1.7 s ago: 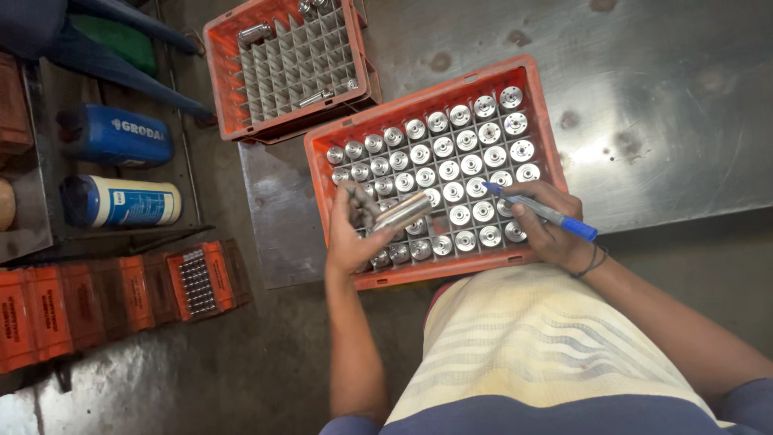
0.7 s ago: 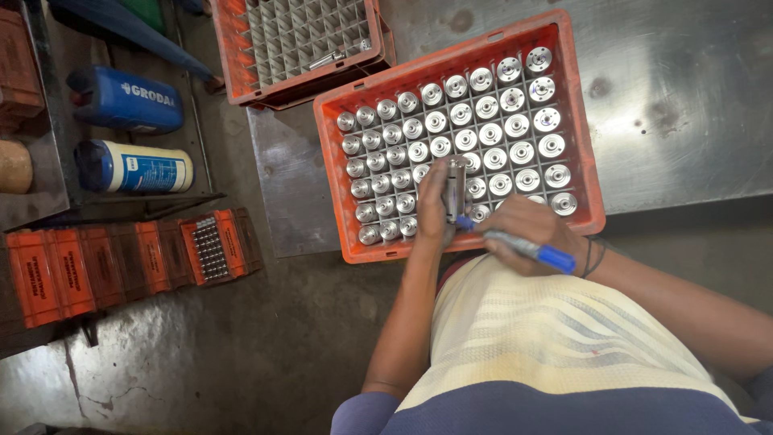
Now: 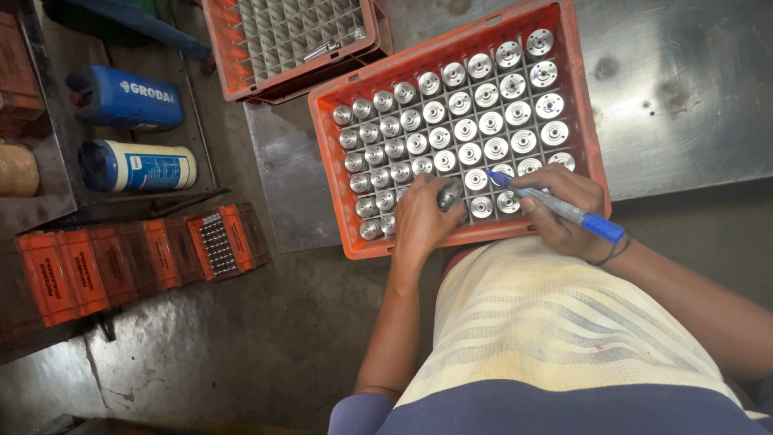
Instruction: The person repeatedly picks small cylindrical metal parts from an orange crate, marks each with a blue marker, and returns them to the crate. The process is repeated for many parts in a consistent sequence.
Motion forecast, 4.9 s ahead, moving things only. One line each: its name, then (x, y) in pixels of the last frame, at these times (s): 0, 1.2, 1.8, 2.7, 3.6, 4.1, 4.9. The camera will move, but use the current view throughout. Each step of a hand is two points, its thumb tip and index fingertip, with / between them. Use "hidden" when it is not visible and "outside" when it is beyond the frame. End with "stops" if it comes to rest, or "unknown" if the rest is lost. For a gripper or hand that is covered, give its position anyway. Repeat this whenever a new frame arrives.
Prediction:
blue marker: (557, 205) (532, 227) (548, 232) (634, 184) (630, 178) (657, 162) (595, 185)
cylindrical metal part: (448, 196) hidden hidden (471, 181) hidden hidden hidden
cylindrical metal part: (512, 86) (512, 86) (512, 86) (478, 84) (523, 150) (517, 146) (512, 137)
left hand: (457, 204)/(448, 182) (445, 161)/(470, 161) (469, 164)/(477, 162) (494, 107)/(468, 72) (530, 156)/(520, 130) (506, 137)/(523, 122) (512, 118)/(517, 93)
right hand: (522, 195)/(517, 183) (506, 221)/(500, 207) (519, 219)/(513, 206) (601, 168)/(595, 154) (598, 161)/(590, 148) (627, 145)/(617, 130) (556, 177)/(552, 164)

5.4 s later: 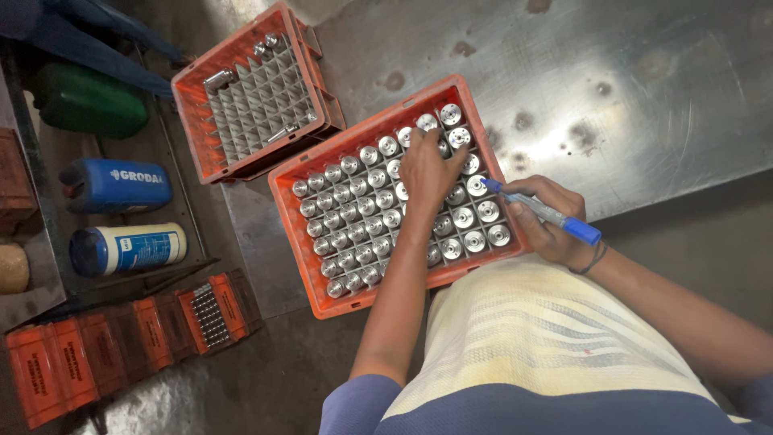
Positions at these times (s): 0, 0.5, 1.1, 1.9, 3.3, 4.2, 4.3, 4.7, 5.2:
blue marker: (541, 210) (545, 200) (521, 206) (533, 213) (517, 206) (507, 209) (508, 219) (518, 217) (539, 202)
cylindrical metal part: (459, 139) (459, 139) (459, 166) (460, 137) stops
cylindrical metal part: (451, 115) (451, 115) (451, 115) (451, 115) (451, 115) (447, 165) (452, 169) (454, 171) (449, 111)
left hand: (465, 149)/(443, 133) (476, 142)/(447, 136) (448, 133)/(472, 137) (454, 159)/(433, 135) (435, 146)/(416, 125) (431, 133)/(459, 133) (431, 136)/(468, 143) (448, 149)/(457, 139) (476, 170)/(453, 159)
right hand: (512, 201)/(507, 189) (519, 191)/(513, 181) (492, 205)/(490, 191) (507, 205)/(502, 189) (489, 203)/(485, 189) (484, 208)/(478, 195) (485, 209)/(479, 196) (494, 208)/(488, 195) (512, 192)/(507, 180)

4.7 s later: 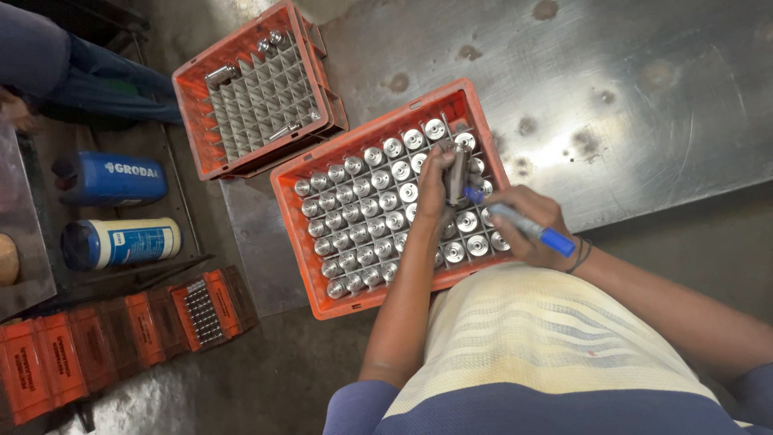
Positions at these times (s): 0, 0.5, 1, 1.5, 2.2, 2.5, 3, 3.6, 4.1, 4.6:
blue marker: (519, 222) (541, 209) (522, 232) (537, 228) (552, 216) (519, 210) (521, 180) (556, 191) (531, 212) (522, 246)
cylindrical metal part: (457, 175) (454, 115) stops
cylindrical metal part: (475, 166) (475, 166) (456, 170) (466, 186) (451, 184) (472, 165) stops
left hand: (451, 152)/(460, 143) (478, 174)/(455, 163) (435, 143)/(470, 145) (463, 162)/(469, 157) (473, 186)/(463, 165) (457, 215)/(445, 187) (404, 236)/(365, 200) (400, 251)/(397, 249) (370, 259)/(365, 254) (372, 276)/(366, 273)
right hand: (496, 213)/(490, 200) (514, 197)/(510, 185) (499, 223)/(496, 209) (502, 225)/(499, 215) (526, 206)/(521, 192) (497, 212)/(490, 185) (489, 198)/(510, 162) (515, 178)/(534, 160) (507, 211)/(516, 197) (504, 241)/(509, 236)

